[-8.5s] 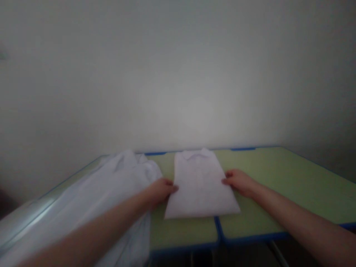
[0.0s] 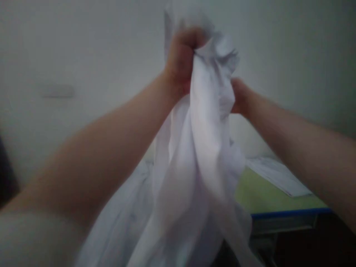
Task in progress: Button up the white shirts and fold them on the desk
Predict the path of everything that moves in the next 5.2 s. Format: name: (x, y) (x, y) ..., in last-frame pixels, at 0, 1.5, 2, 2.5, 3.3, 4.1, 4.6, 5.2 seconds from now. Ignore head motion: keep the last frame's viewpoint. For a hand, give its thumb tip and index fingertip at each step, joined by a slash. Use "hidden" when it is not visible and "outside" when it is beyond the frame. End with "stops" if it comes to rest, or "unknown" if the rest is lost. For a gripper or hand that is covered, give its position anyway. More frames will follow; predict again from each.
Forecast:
white button-up shirt: hidden (211, 158) (196, 149) (192, 147) (193, 150) (192, 152) (191, 146) (192, 146)

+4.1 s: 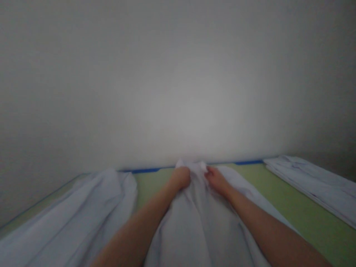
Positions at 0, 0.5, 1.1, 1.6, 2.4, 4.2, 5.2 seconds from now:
white button-up shirt: (203, 221) (204, 224) (207, 228) (207, 225) (207, 224) (210, 223) (221, 225)
left hand: (188, 177)/(188, 177) (200, 164)/(201, 167) (206, 168)/(206, 172) (207, 169)/(208, 172) (207, 169)/(211, 172) (203, 183)/(199, 185) (211, 189)/(205, 189)
right hand: (205, 174)/(202, 168) (209, 168)/(208, 172) (209, 168)/(206, 167) (210, 170)/(207, 169) (211, 169)/(208, 169) (204, 178)/(206, 181) (219, 164)/(215, 162)

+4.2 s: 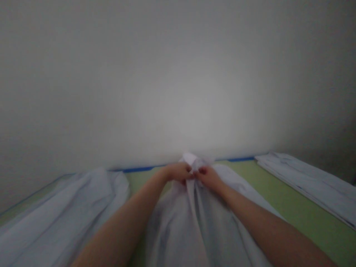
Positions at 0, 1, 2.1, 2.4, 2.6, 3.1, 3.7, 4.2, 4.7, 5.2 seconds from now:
white button-up shirt: (200, 219) (211, 219) (218, 239) (219, 235) (219, 237) (221, 241) (221, 241) (222, 244) stops
left hand: (193, 179)/(190, 182) (202, 184)/(196, 184) (196, 194)/(200, 181) unknown
right hand: (195, 174)/(198, 178) (209, 160)/(206, 159) (217, 187)/(216, 183) (219, 189)/(220, 193) (217, 187)/(218, 192) (218, 182)/(220, 187) (215, 189)/(215, 192) (216, 190)/(213, 190) (219, 189)/(220, 193) (219, 188)/(218, 190)

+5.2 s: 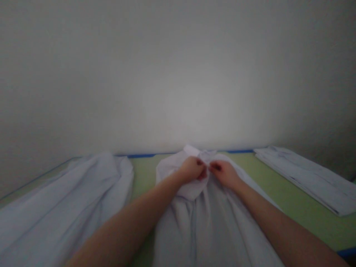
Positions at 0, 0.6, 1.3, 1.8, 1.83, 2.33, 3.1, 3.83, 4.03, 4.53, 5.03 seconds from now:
white button-up shirt: (209, 214) (209, 215) (208, 216) (210, 219) (210, 219) (209, 218) (211, 209) (217, 226) (215, 230) (206, 221) (207, 224)
left hand: (205, 167)/(205, 172) (206, 172)/(206, 176) (206, 171)/(206, 175) (203, 175)/(205, 171) (203, 175)/(205, 169) (195, 178)/(195, 169) (175, 172)/(175, 162) (187, 193)/(188, 194) (190, 189)/(191, 190) (196, 187)/(195, 192) (199, 186)/(199, 187)
right hand: (210, 169)/(209, 171) (211, 173)/(209, 174) (209, 172)/(211, 175) (210, 179)/(212, 180) (210, 180)/(212, 181) (213, 163)/(209, 151) (208, 150)/(203, 142) (218, 175)/(223, 178) (209, 174)/(214, 177) (201, 182)/(200, 185) (201, 187)/(200, 187)

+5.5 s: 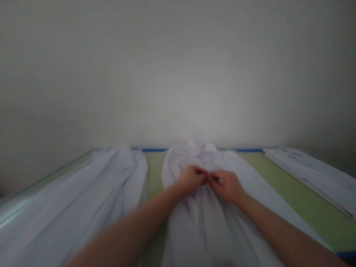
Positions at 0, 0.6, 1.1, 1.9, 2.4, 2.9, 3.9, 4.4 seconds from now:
white button-up shirt: (214, 209) (215, 211) (214, 210) (220, 216) (220, 221) (228, 223) (232, 221) (233, 222)
left hand: (206, 177)/(208, 180) (209, 178)/(208, 184) (208, 179)/(209, 185) (206, 171)/(204, 170) (203, 200)/(199, 201) (233, 212)/(229, 219) (235, 229)/(236, 227) (233, 229)/(236, 229)
right hand: (211, 180)/(209, 183) (210, 182)/(209, 181) (212, 182)/(213, 184) (233, 203)/(234, 204) (240, 215)/(241, 218) (247, 208)/(248, 214) (245, 230)/(240, 235) (251, 249)/(236, 234)

